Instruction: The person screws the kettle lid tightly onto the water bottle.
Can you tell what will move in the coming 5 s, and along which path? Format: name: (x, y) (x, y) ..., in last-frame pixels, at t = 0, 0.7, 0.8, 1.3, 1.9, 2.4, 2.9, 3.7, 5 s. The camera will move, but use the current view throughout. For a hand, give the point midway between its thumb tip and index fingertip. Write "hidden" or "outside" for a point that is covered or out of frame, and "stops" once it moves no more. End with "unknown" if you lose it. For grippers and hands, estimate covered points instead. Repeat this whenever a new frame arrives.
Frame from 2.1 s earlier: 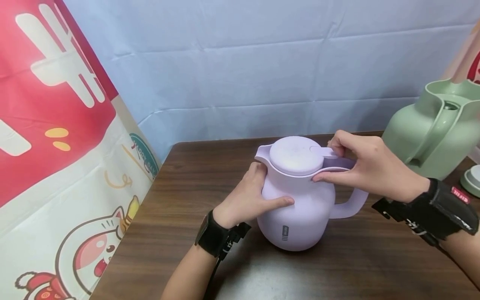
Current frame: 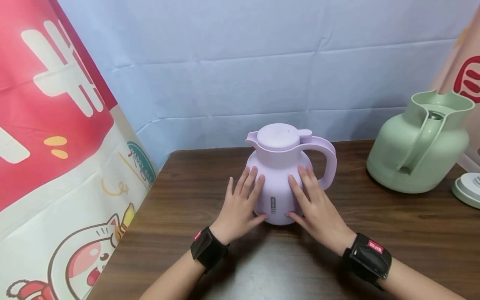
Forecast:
lilac thermos jug: (280, 176) (274, 153) (273, 151) (271, 146) (270, 139) (269, 135) stops
left hand: (270, 198) (270, 171) (270, 170) (270, 162) unknown

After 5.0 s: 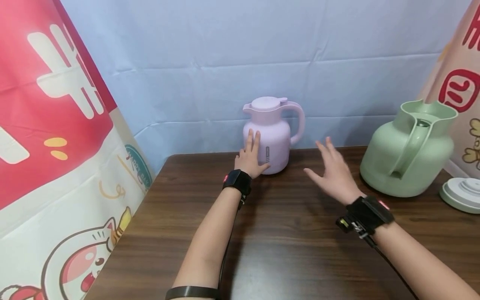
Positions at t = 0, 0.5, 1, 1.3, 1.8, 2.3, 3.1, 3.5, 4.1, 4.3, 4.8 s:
green thermos jug: (408, 151) (408, 151) (408, 151) (408, 151) (402, 151) (397, 154) (377, 157) (371, 159) (362, 161) (357, 163) (344, 168)
right hand: (317, 155) (403, 134) (422, 138) (423, 139) (426, 144) (421, 149) (402, 156) (397, 158) (388, 163) (383, 166) (371, 174)

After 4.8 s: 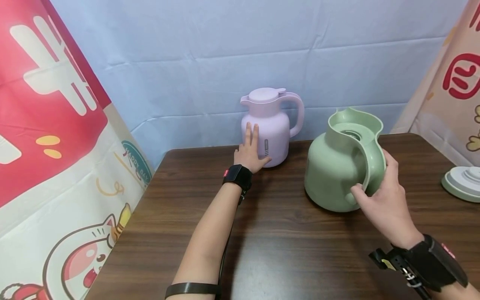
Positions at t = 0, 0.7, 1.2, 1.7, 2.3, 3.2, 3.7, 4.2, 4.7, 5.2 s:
green thermos jug: (344, 161) (329, 168) (321, 173) (314, 176) (311, 176) (311, 176) (308, 178) (306, 179) (304, 181) (303, 183)
right hand: (372, 167) (360, 176) (354, 181) (349, 183) (349, 180) (349, 179) (348, 176) (349, 174) (349, 171) (348, 168)

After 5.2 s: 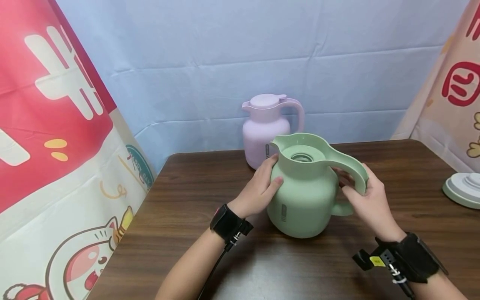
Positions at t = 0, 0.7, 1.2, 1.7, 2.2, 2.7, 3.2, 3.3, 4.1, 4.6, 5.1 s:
green thermos jug: (302, 187) (300, 188) (300, 190) (298, 192) (296, 197) (293, 201) (291, 206) (291, 206) (290, 212) (289, 218) (288, 224)
left hand: (285, 164) (283, 170) (283, 173) (281, 177) (278, 183) (275, 188) (273, 193) (273, 194) (274, 201) (280, 199) (282, 206)
right hand: (347, 172) (346, 172) (345, 174) (341, 177) (339, 181) (336, 185) (335, 190) (335, 191) (336, 198) (337, 202) (338, 207)

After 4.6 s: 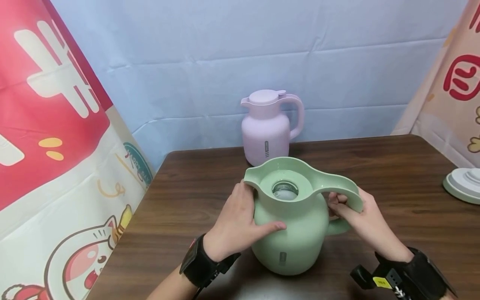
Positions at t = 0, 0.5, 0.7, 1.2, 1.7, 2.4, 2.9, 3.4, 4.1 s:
green thermos jug: (289, 217) (288, 223) (289, 225) stops
left hand: (279, 198) (282, 204) (282, 207) stops
right hand: (338, 200) (338, 205) (338, 205) (336, 208) (354, 206) (384, 192) (398, 189) (412, 188) (428, 187)

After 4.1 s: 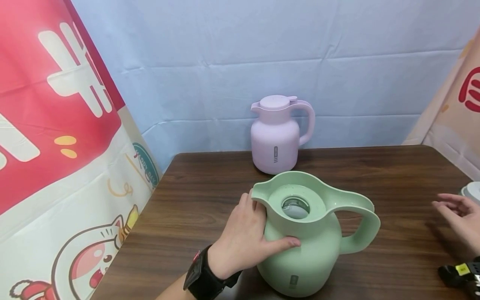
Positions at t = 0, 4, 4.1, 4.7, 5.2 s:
green and white jug lid: (473, 193) (434, 195) (431, 196) (416, 198) (406, 199)
right hand: (443, 199) (449, 195) (446, 195) (430, 197) (418, 199)

